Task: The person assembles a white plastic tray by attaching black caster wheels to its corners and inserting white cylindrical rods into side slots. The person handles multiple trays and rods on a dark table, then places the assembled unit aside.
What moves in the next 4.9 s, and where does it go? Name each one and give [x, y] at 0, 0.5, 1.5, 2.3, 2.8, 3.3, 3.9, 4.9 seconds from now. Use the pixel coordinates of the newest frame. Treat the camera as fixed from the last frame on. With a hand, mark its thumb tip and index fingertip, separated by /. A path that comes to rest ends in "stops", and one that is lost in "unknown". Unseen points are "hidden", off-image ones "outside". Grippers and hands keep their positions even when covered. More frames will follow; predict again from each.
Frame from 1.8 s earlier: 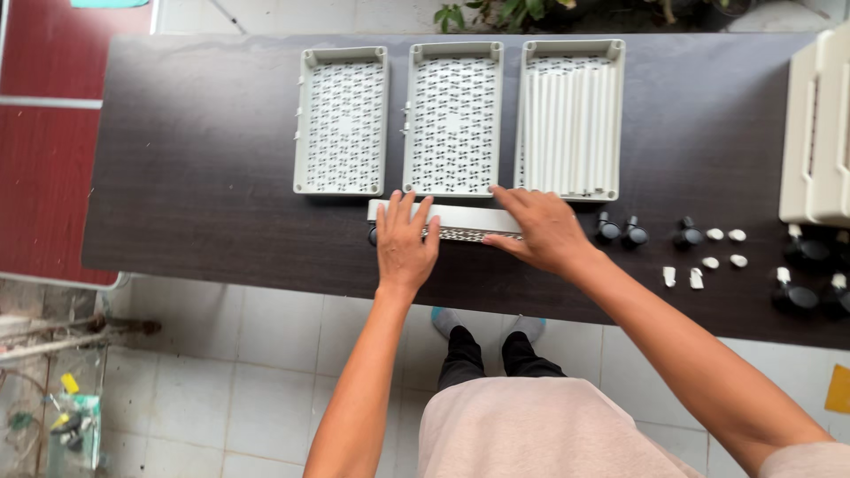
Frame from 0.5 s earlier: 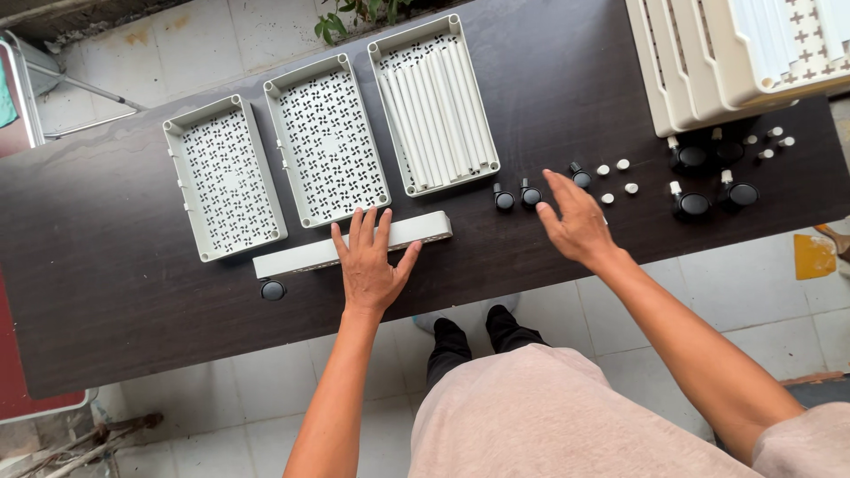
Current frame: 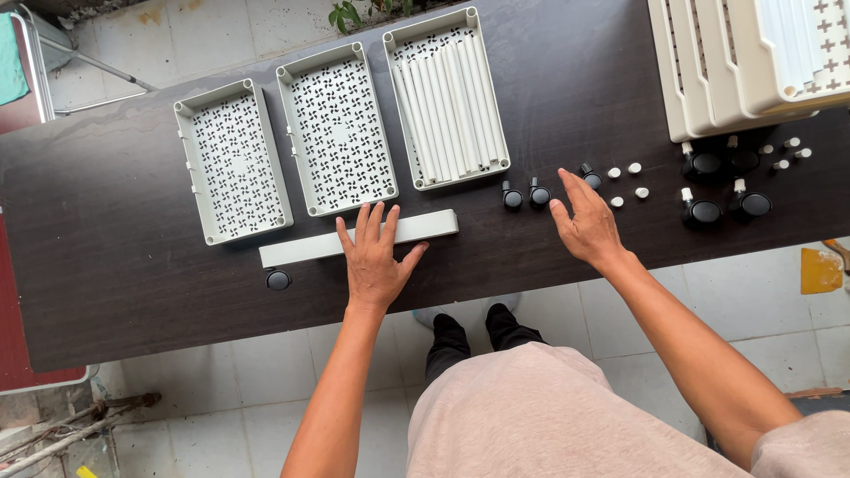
white perforated plastic tray: [359, 240] [355, 243] [349, 252] [329, 262] [329, 262] [338, 237] stops
black caster wheel: [591, 179] [591, 179] [578, 178] [405, 221] [367, 243] [394, 257] [428, 281] [433, 266]
left hand: [425, 247]/[393, 207] [421, 244]/[394, 211] [436, 245]/[405, 215] [385, 238]/[373, 217] [363, 246]/[369, 227] [396, 259]/[403, 248] [433, 279]/[427, 268] [442, 254]/[441, 257]
right hand: [555, 203]/[562, 171] [559, 198]/[569, 167] [569, 185]/[579, 163] [401, 245]/[402, 206] [407, 244]/[388, 208] [418, 212]/[415, 202] [423, 216]/[420, 214] [428, 228]/[422, 228]

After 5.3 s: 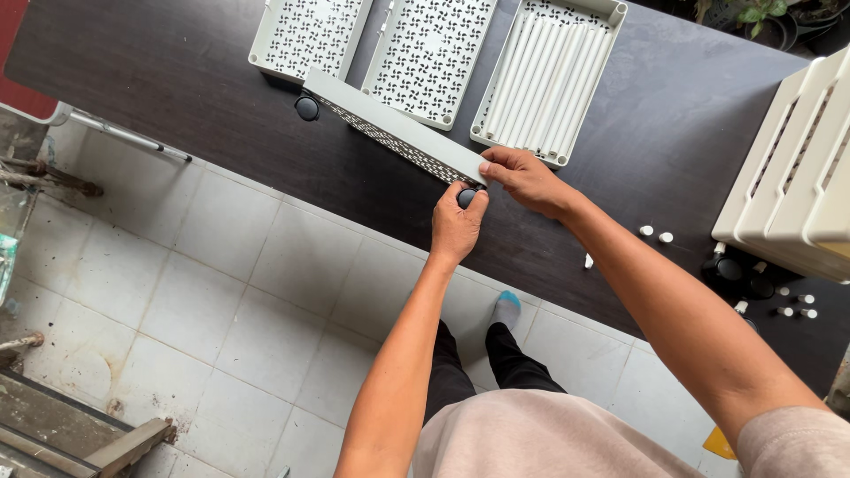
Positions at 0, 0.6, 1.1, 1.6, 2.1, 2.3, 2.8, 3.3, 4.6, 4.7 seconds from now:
left hand: [485, 192]/[482, 197] [489, 196]/[481, 200] [483, 188]/[484, 190] [474, 188]/[480, 203] [475, 193]/[483, 206] [477, 192]/[482, 205] [474, 189]/[479, 197] [487, 196]/[467, 191] [466, 191]/[483, 207] [465, 191]/[483, 204]

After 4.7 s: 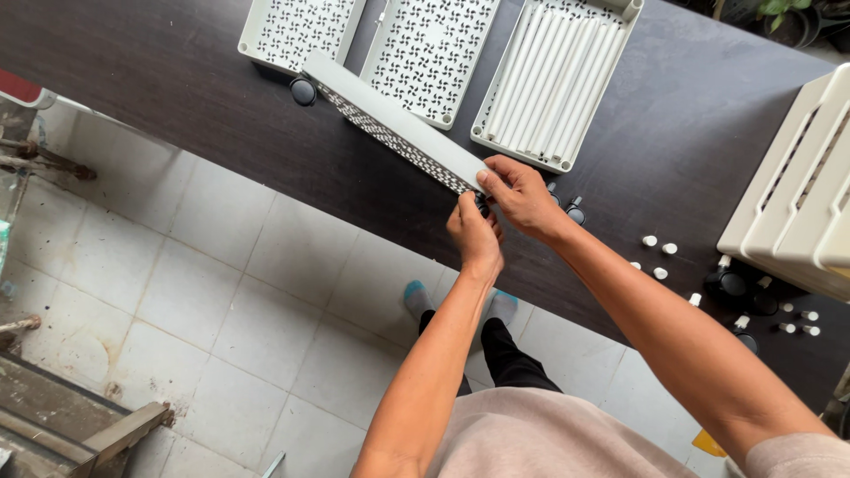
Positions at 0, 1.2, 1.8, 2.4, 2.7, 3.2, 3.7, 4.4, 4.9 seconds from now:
white perforated plastic tray: [396, 125] [396, 123] [395, 118] [396, 118] [395, 120] [396, 122] [407, 123] [408, 129] [428, 142]
black caster wheel: [482, 204] [473, 206] [479, 206] [471, 207] [467, 208] [463, 209] [478, 214] [480, 215] [495, 211]
left hand: [469, 192]/[487, 206] [483, 194]/[477, 201] [471, 187]/[481, 200] [486, 202]/[468, 197] [477, 196]/[474, 199] [471, 195]/[483, 207] [455, 194]/[451, 186] [453, 177]/[452, 128] [455, 170]/[457, 128]
right hand: [480, 176]/[475, 177] [479, 173]/[472, 178] [478, 170]/[470, 172] [476, 172]/[469, 176] [473, 175]/[469, 179] [477, 180]/[470, 183] [486, 175]/[477, 182] [490, 177]/[482, 185] [498, 224]/[509, 184]

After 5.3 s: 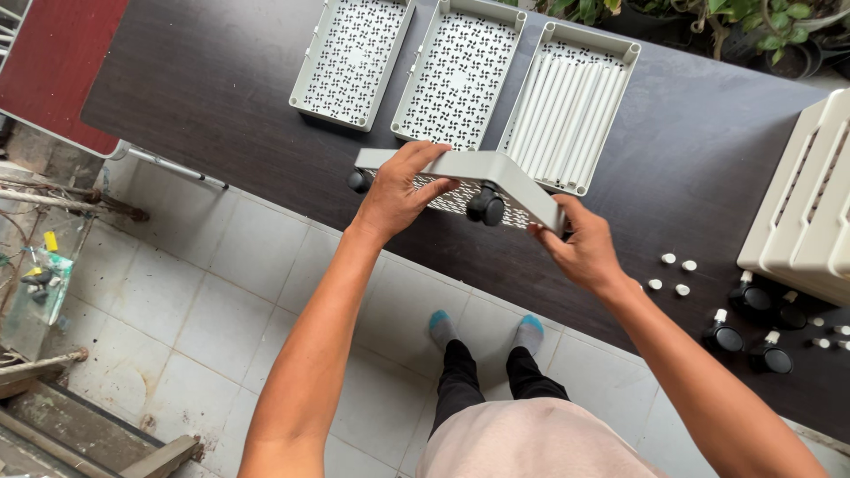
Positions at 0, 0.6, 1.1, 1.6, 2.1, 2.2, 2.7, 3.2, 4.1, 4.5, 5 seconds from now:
white perforated plastic tray: [462, 186] [465, 173] [451, 174] [470, 174] [470, 189] [481, 196] [492, 204] [494, 198] [493, 197] [493, 190] [496, 178]
black caster wheel: [486, 208] [400, 178] [396, 190] [392, 200] [389, 210] [391, 212] hidden hidden hidden hidden hidden
left hand: [454, 184]/[450, 147] [368, 155]/[369, 113] [440, 176]/[440, 132] [441, 178]/[435, 140] [417, 189]/[416, 160] [418, 192]/[416, 159] [468, 212]/[466, 157] [464, 204]/[462, 167] [447, 201]/[441, 158] [443, 198]/[441, 152] [438, 170]/[446, 139]
right hand: [531, 228]/[541, 206] [507, 191]/[509, 145] [484, 193]/[497, 119] [502, 218]/[531, 148] [513, 215]/[527, 169] [509, 216]/[522, 168] [489, 220]/[489, 174] [511, 215]/[514, 174] [541, 217]/[549, 181] [545, 213]/[557, 172] [551, 205]/[563, 173]

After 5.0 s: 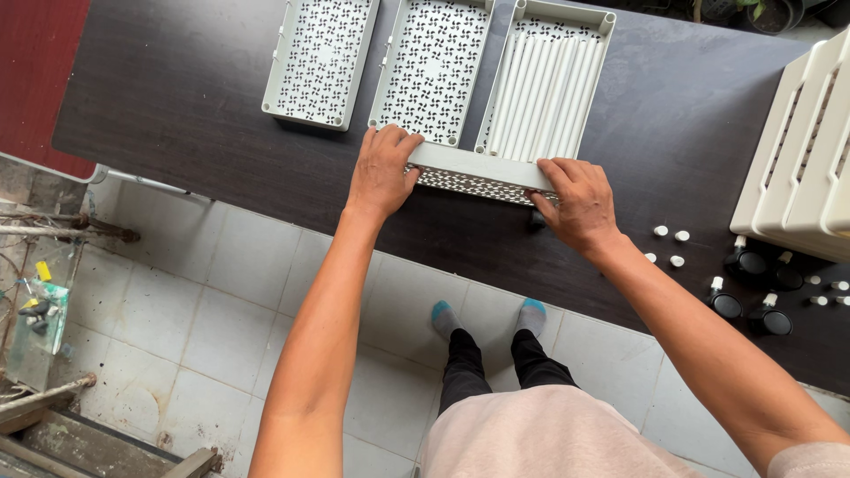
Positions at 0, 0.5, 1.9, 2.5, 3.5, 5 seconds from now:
white perforated plastic tray: [475, 174] [470, 180] [464, 199] [463, 203] [467, 221] [459, 219]
left hand: [416, 171]/[420, 140] [413, 181]/[415, 153] [406, 185]/[400, 156] [404, 185]/[396, 154] [423, 187]/[415, 154] [381, 240]/[365, 245]
right hand: [533, 196]/[541, 162] [532, 200]/[533, 168] [516, 200]/[521, 170] [516, 198]/[521, 172] [517, 193]/[521, 180] [440, 269]/[437, 230]

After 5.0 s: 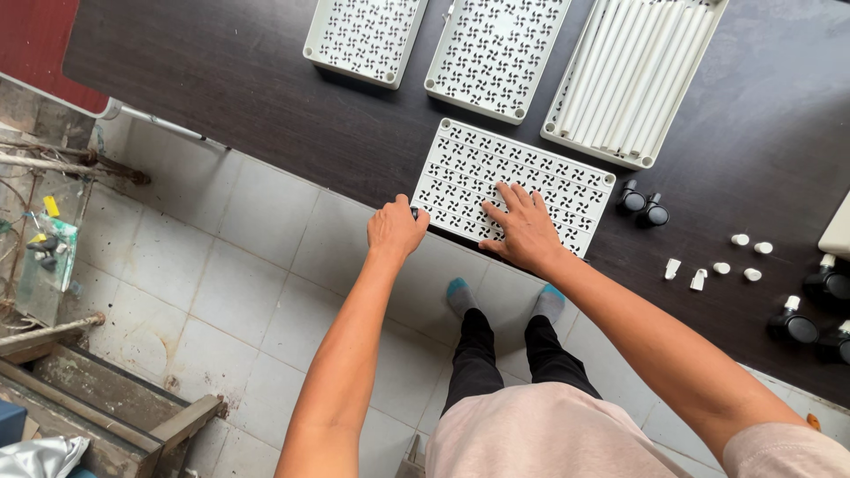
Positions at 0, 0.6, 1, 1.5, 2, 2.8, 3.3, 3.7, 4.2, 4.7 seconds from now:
black caster wheel: [655, 214] [655, 214] [655, 214] [660, 210] [665, 207] [502, 179] [419, 162] [408, 159] [417, 127] [429, 111]
left hand: [422, 210]/[404, 214] [419, 208]/[404, 213] [421, 212]/[404, 215] [452, 203]/[436, 182] [487, 200]/[474, 185] [509, 183]/[508, 162] [432, 159]/[434, 151] [423, 154]/[421, 148] [426, 127]/[420, 119] [436, 118]/[429, 110]
right hand: [482, 248]/[484, 206] [479, 247]/[482, 205] [483, 249]/[486, 208] [627, 201]/[641, 175] [655, 210]/[669, 195] [504, 203]/[516, 169] [496, 167]/[502, 139] [478, 158]/[480, 131] [471, 166]/[482, 124] [471, 166]/[481, 125]

